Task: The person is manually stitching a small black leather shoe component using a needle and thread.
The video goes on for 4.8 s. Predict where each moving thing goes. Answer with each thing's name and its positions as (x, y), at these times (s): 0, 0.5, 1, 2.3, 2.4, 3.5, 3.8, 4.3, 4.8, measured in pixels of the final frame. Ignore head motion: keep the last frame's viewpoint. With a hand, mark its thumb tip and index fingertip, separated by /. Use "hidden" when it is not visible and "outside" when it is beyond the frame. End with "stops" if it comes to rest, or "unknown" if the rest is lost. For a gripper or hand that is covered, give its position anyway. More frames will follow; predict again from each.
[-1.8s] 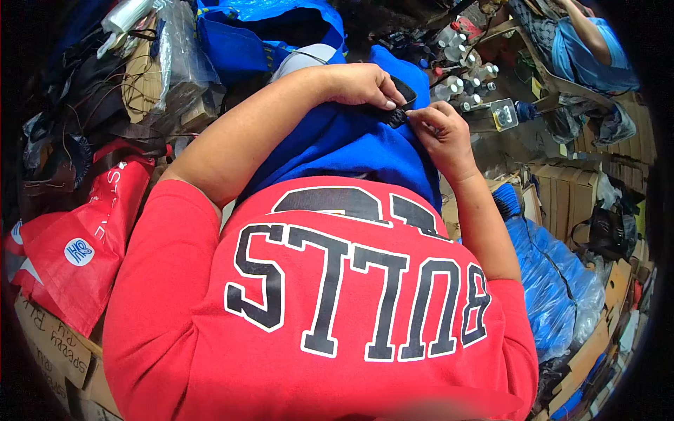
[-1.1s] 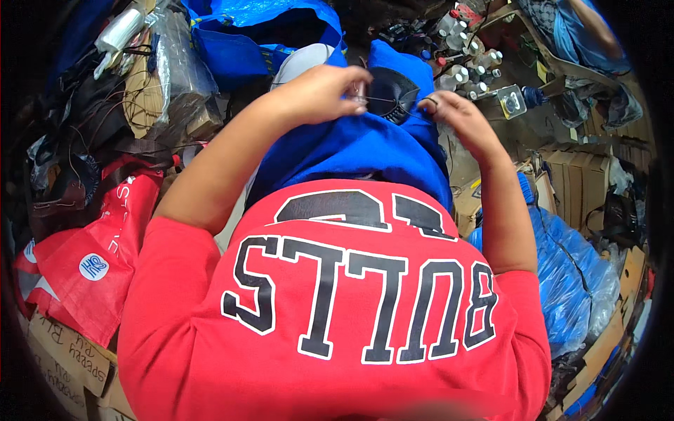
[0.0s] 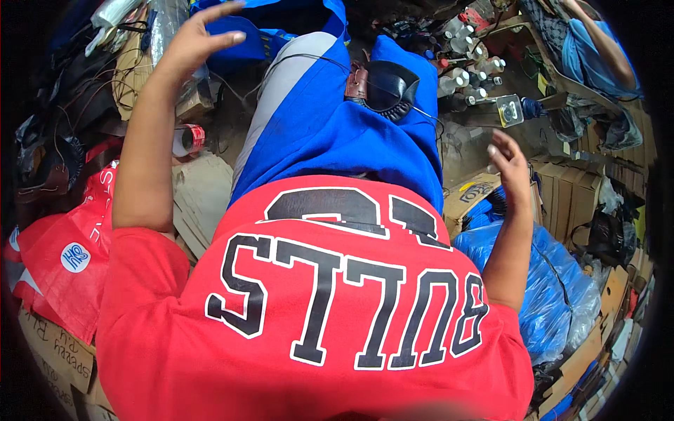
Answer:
black leather shoe upper: (386, 88) (400, 106) (396, 100) (390, 100) (390, 100) (394, 92) (395, 92) (398, 99) (397, 92)
needle with dark thread: (427, 114) (420, 122) (416, 105) (421, 106) (421, 106) (402, 108) (402, 108) (405, 107) (399, 106)
left hand: (244, 32)/(249, 8) (415, 101)/(410, 92) (405, 95)/(414, 93) (403, 100)/(418, 99) (403, 100)/(418, 99) (369, 98)/(381, 95) (371, 99)/(384, 97) (404, 102)/(388, 101) (375, 110)/(377, 105)
right hand: (490, 146)/(491, 132) (425, 132)/(443, 140) (434, 118)/(427, 106) (432, 114)/(421, 107) (431, 113)/(421, 107) (426, 118)/(411, 107) stops

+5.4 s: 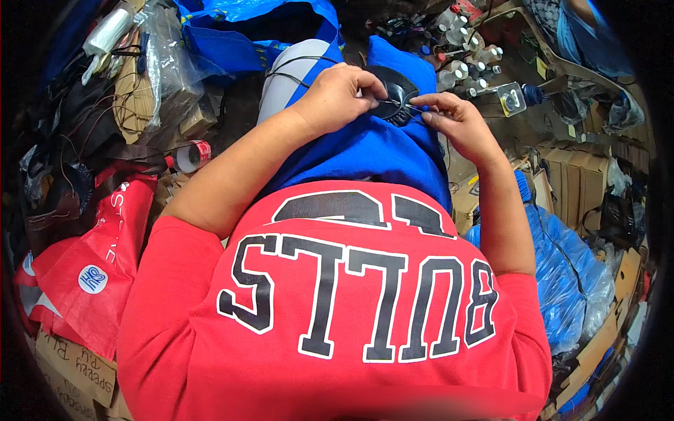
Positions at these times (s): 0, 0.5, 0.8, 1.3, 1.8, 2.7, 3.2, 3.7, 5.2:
needle with dark thread: (403, 104) (402, 104) (404, 104) (419, 103) (429, 105) (436, 109) (405, 106) (477, 139) (409, 101)
left hand: (375, 105)/(381, 98) (377, 105)/(385, 97) (391, 107)/(392, 101) (383, 102)/(383, 96) (407, 103)/(392, 99) (318, 92)/(319, 88) (395, 136)/(380, 137) unknown
right hand: (425, 119)/(413, 105) (418, 119)/(411, 101) (410, 111)/(408, 103) (425, 120)/(427, 115) (447, 129)/(449, 124) (461, 117)/(460, 114) (421, 91)/(413, 101) (551, 200)/(556, 197) (420, 105)/(417, 97)

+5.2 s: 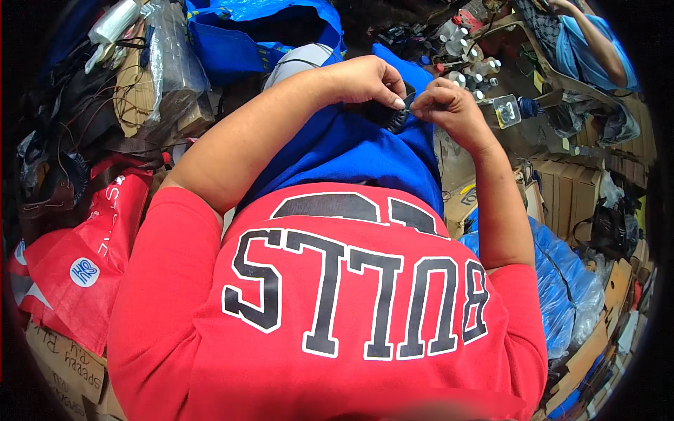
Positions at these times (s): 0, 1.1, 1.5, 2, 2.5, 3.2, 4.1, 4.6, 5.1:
black leather shoe upper: (394, 108) (388, 113) (387, 104) (387, 104) (387, 104) (387, 107) (400, 123) (392, 117) (392, 115)
needle with dark thread: (408, 109) (397, 120) (418, 107) (435, 99) (447, 124) (402, 120) (411, 139) (463, 128) (414, 129)
left hand: (402, 109)/(399, 105) (386, 113)/(399, 107) (371, 103)/(372, 87) (394, 53)/(411, 81) (305, 62)/(307, 48) (354, 129)/(357, 114) (412, 123)/(409, 111) (414, 124)/(406, 116) (406, 113)/(414, 112)
right hand: (418, 114)/(415, 106) (416, 126)/(410, 122) (428, 105)/(422, 107) (473, 84)/(454, 81) (464, 131)/(459, 123) (404, 129)/(418, 139) (415, 146)/(431, 152) (468, 151)/(474, 165) (431, 144)/(423, 131)

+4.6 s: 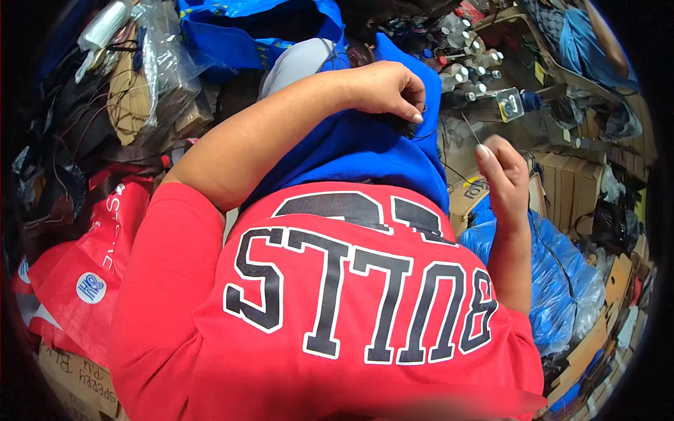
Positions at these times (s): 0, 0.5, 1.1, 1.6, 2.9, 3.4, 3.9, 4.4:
black leather shoe upper: (401, 119) (400, 116) (400, 116) (399, 116) (400, 103) (400, 104) (405, 105) (406, 106)
needle with dark thread: (472, 129) (421, 128) (419, 124) (417, 121) (409, 122) stops
left hand: (421, 124)/(413, 115) (413, 111)/(420, 110) (414, 111)/(423, 110) (411, 114)/(419, 109) (380, 124)/(391, 119) (373, 115)/(388, 112) (379, 110)/(394, 112) (382, 113)/(395, 114)
right hand: (477, 153)/(482, 167) (438, 144)/(430, 130) (433, 139)/(428, 128) (421, 128)/(419, 122) (426, 145)/(418, 127) (427, 142)/(420, 127) (430, 128)/(418, 121) (428, 130)/(418, 120)

